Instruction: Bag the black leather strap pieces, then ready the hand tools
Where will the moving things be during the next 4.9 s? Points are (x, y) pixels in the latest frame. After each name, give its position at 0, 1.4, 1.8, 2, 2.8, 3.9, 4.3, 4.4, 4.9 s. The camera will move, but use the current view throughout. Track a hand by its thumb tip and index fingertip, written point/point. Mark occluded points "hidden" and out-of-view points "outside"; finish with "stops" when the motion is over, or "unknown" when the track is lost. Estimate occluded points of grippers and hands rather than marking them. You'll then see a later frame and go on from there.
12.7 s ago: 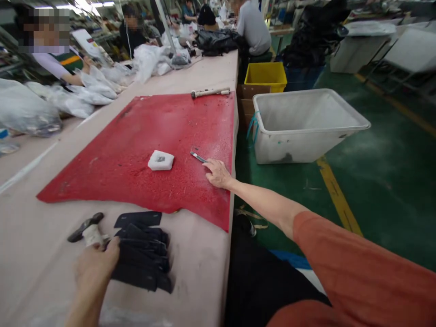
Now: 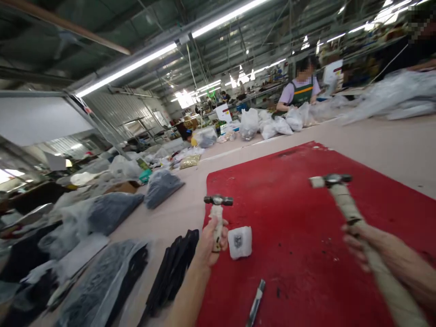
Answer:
short hammer with white-wrapped handle: (217, 216) outside outside outside outside outside outside outside outside
long hammer with white-wrapped handle: (361, 232) outside outside outside outside outside outside outside outside
left hand: (217, 215)/(225, 223) outside outside outside outside outside outside outside outside
right hand: (346, 224)/(341, 233) outside outside outside outside outside outside outside outside

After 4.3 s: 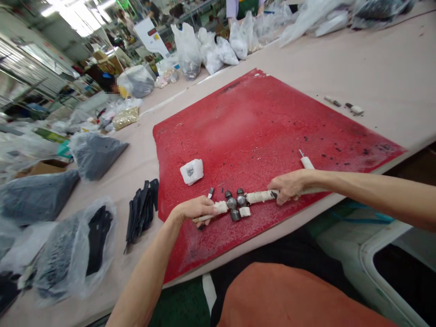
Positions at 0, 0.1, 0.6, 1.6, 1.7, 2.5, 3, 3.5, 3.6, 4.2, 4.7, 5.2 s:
short hammer with white-wrapped handle: (219, 208) (219, 207) (217, 213) (214, 214) (215, 214) (217, 215) (217, 217) (216, 220) (216, 220) (214, 218) stops
left hand: (220, 211)/(211, 221) (222, 214)/(213, 217) (221, 220)/(216, 217) (217, 222)/(213, 217) (216, 222)/(213, 216) (220, 223)/(218, 215) (220, 226)/(220, 223) (220, 227)/(219, 230) (219, 227)/(219, 230) (216, 222)/(215, 227) (216, 221)/(214, 228) (218, 227)/(218, 224)
right hand: (282, 205)/(282, 201) (275, 199)/(272, 193) (261, 201)/(264, 195) (258, 202)/(262, 196) (258, 202)/(263, 196) (259, 201)/(264, 195) (261, 201)/(264, 196) (261, 204)/(270, 205) (261, 204)/(270, 205) (257, 202)/(269, 203) (256, 203)/(268, 203) (261, 204)/(268, 203)

